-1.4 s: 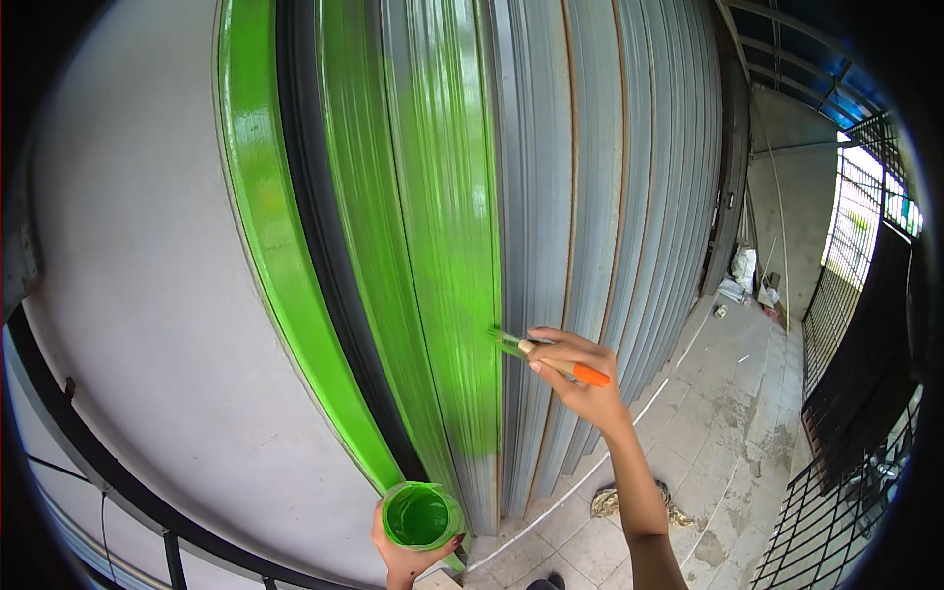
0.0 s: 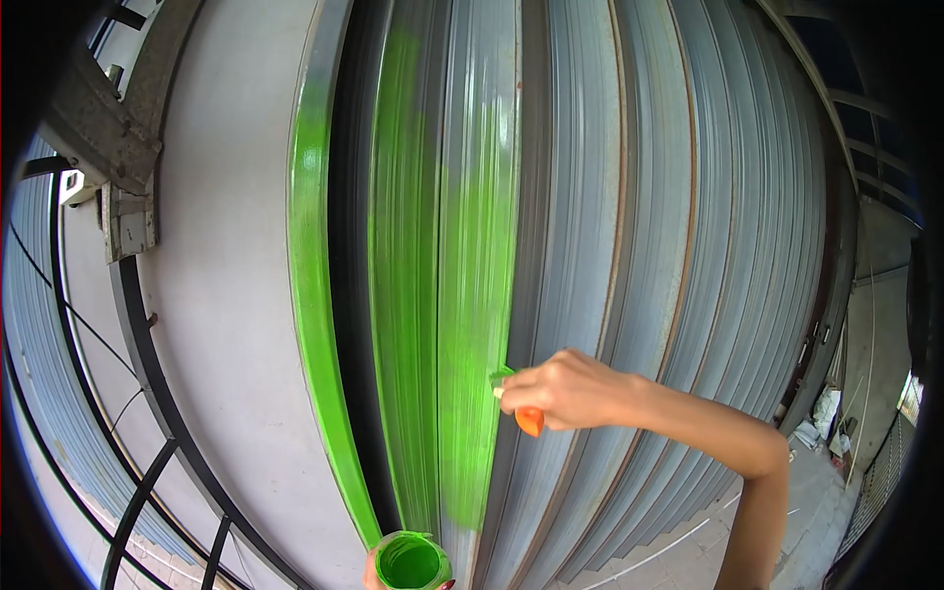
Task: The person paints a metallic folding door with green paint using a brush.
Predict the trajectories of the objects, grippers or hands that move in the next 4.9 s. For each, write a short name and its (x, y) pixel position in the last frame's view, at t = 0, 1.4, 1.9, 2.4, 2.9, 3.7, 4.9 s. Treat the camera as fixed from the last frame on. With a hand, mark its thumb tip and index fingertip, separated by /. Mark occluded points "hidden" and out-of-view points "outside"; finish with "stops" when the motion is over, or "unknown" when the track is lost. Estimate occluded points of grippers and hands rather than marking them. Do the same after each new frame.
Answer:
paintbrush with orange-tipped handle: (515, 401) (539, 155) (549, 145) (526, 183) (525, 146) (516, 188) (510, 350)
plastic jar of green paint: (410, 562) (397, 525) (397, 524) hidden hidden hidden (383, 548)
left hand: (446, 581)/(398, 540) (424, 555)/(393, 511) (421, 556)/(389, 512) unknown
right hand: (530, 394)/(527, 401) (541, 165)/(528, 157) (549, 165)/(534, 161) (533, 187)/(520, 185) (524, 149)/(513, 149) (518, 197)/(509, 198) (524, 353)/(507, 357)

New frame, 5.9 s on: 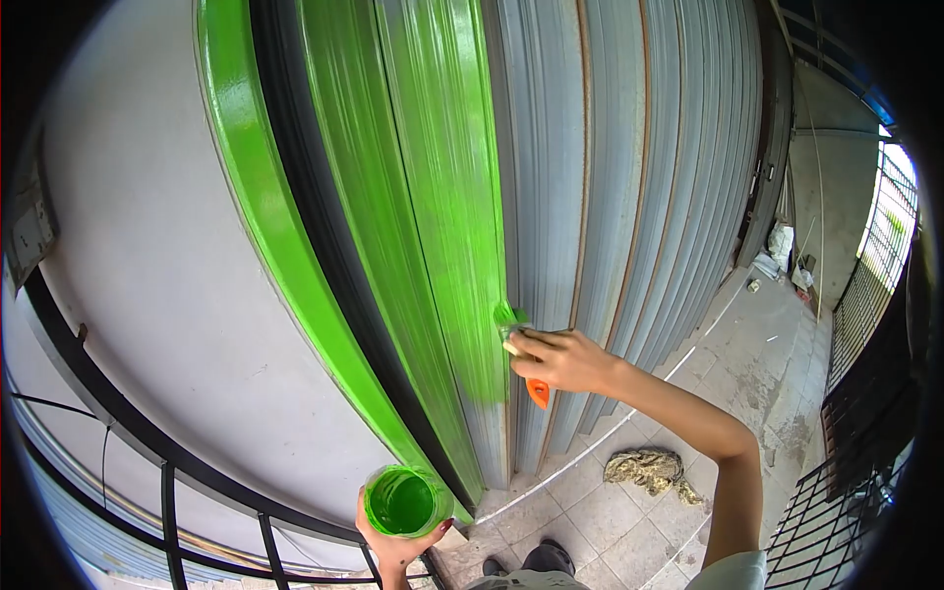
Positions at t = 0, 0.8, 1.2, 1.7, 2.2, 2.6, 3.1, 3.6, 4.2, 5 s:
paintbrush with orange-tipped handle: (522, 355) (517, 186) (523, 370) (518, 414) (517, 406) (533, 351) (526, 379) (521, 398) (527, 379) (516, 431)
right hand: (524, 357)/(529, 360) (528, 191)/(517, 190) (528, 362)/(525, 372) (518, 406)/(525, 411) (513, 409)/(518, 414) (528, 354)/(535, 360) (523, 384)/(527, 389) (519, 404)/(521, 406) (521, 386)/(520, 389) (523, 435)/(513, 437)

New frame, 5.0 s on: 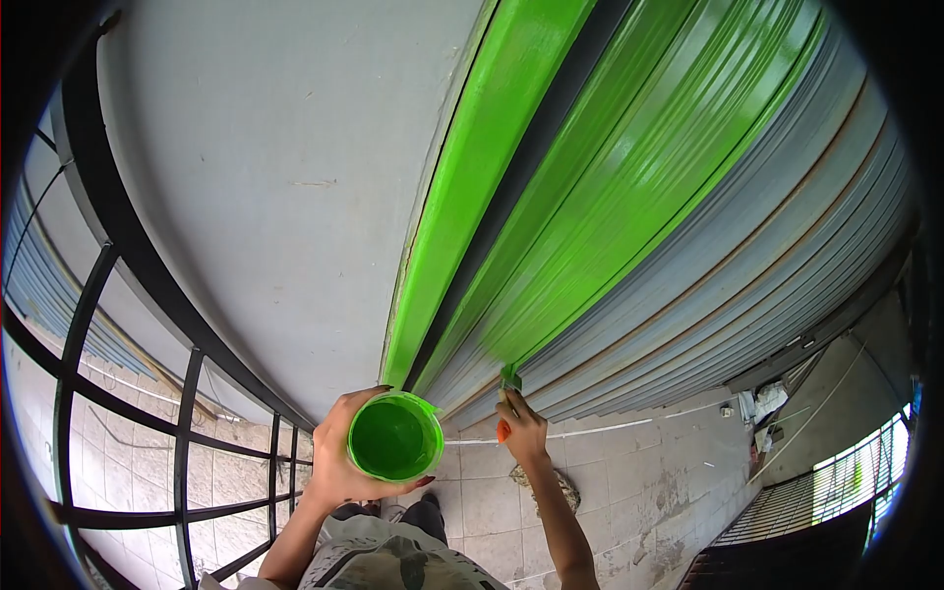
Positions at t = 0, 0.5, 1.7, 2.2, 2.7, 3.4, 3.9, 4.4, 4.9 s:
paintbrush with orange-tipped handle: (507, 403) (506, 408) (490, 428) (540, 484) (569, 550) (565, 579) (614, 581) outside outside
plastic jar of green paint: (394, 438) (395, 437) (379, 438) (431, 473) (520, 571) outside outside outside outside
left hand: (424, 475)/(384, 396) (425, 475)/(387, 395) (414, 482)/(379, 407) (460, 512)/(434, 442) outside/(526, 547) outside outside outside outside
right hand: (511, 411)/(502, 407) (511, 413)/(505, 410) (487, 435)/(485, 432) (545, 486)/(548, 488) (571, 552)/(572, 553) (572, 580)/(567, 576) (618, 589)/(617, 579) outside outside

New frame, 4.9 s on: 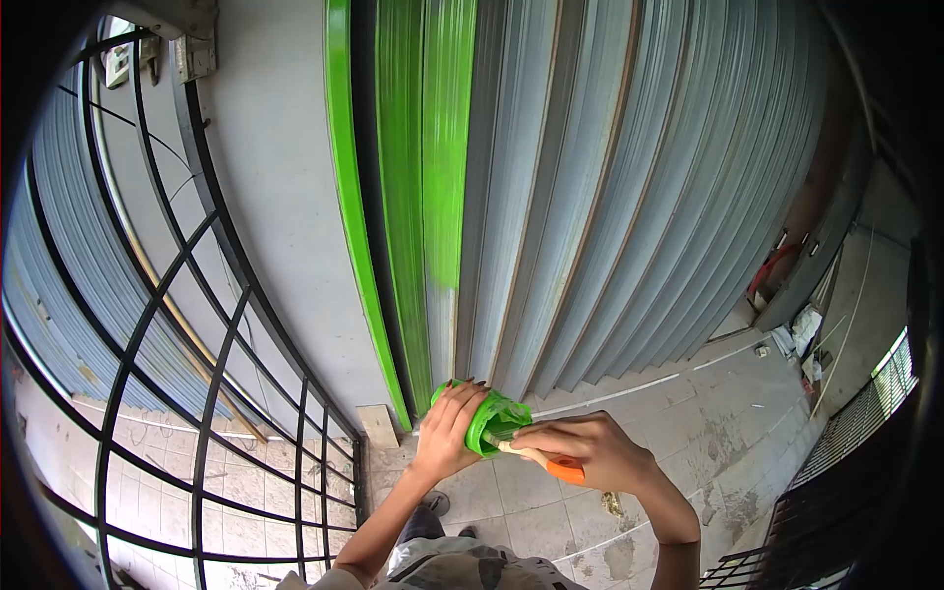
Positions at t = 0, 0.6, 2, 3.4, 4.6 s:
paintbrush with orange-tipped handle: (533, 454) (478, 422) (502, 463) (404, 381) (426, 290)
plastic jar of green paint: (484, 420) (451, 416) (461, 462) (398, 366) (388, 367)
left hand: (492, 437)/(484, 393) (471, 435)/(460, 390) (478, 485)/(449, 436) (412, 386)/(387, 347) (403, 378)/(380, 357)
right hand: (533, 459)/(514, 443) (475, 435)/(468, 418) (494, 475)/(489, 459) (408, 397)/(397, 376) (421, 295)/(422, 296)

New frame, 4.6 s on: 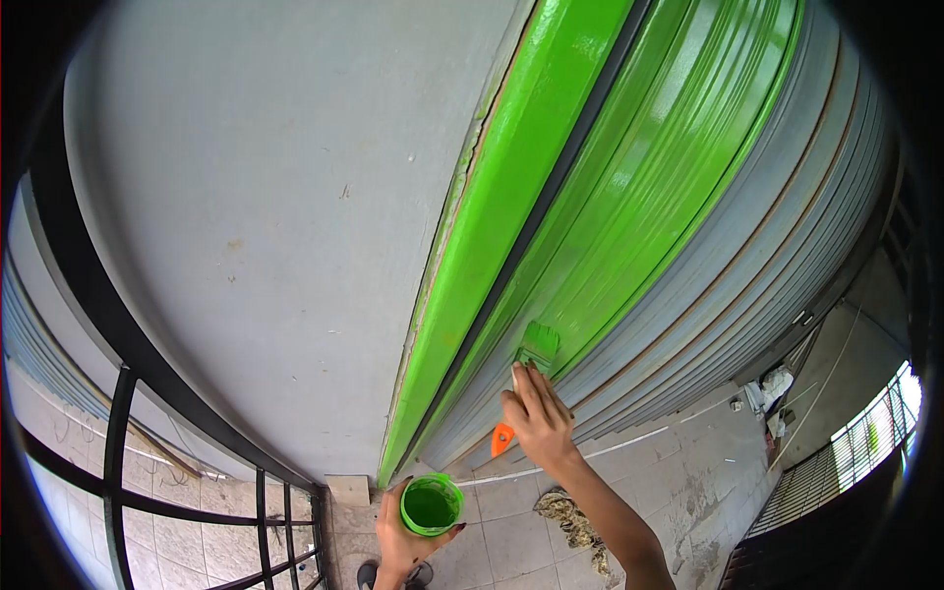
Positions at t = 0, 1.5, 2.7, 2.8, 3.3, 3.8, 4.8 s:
paintbrush with orange-tipped handle: (522, 386) (504, 393) (503, 376) (492, 401) (500, 367) (525, 352) (485, 444)
plastic jar of green paint: (431, 504) (426, 505) (429, 489) (439, 480) (446, 498) (435, 525) (444, 523)
left hand: (459, 526)/(413, 484) (436, 518)/(421, 494) (438, 505)/(423, 482) (445, 499)/(432, 470) (454, 519)/(445, 488) (442, 544)/(438, 512) (448, 545)/(445, 513)
right hand: (511, 394)/(515, 398) (509, 395)/(500, 399) (519, 384)/(502, 384) (502, 404)/(490, 408) (519, 372)/(495, 370) (538, 357)/(521, 357) (498, 446)/(485, 447)

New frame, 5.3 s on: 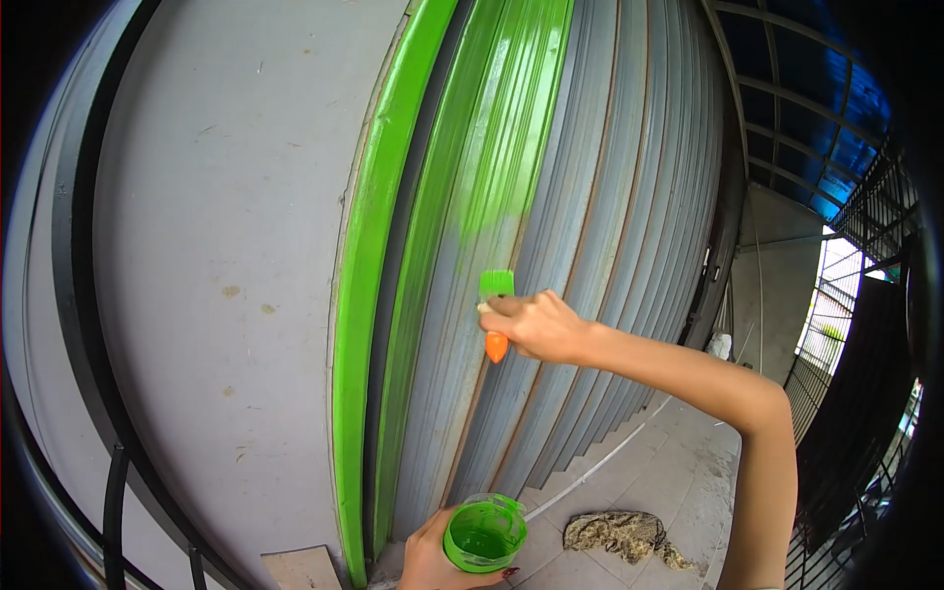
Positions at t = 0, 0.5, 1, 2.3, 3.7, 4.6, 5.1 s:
paintbrush with orange-tipped handle: (496, 314) (515, 277) (540, 486) (535, 441) (510, 334) (495, 331) (483, 294)
plastic jar of green paint: (484, 535) (487, 532) (465, 511) (451, 502) hidden (450, 508) (454, 508)
left hand: (513, 568)/(480, 515) (518, 565)/(482, 513) (486, 533)/(445, 481) (477, 524)/(429, 480) unknown
right hand: (509, 323)/(493, 320) (532, 288)/(515, 281) (533, 498)/(518, 491) (543, 430)/(538, 423) (529, 339)/(516, 334) (504, 335)/(493, 328) (493, 296)/(476, 283)

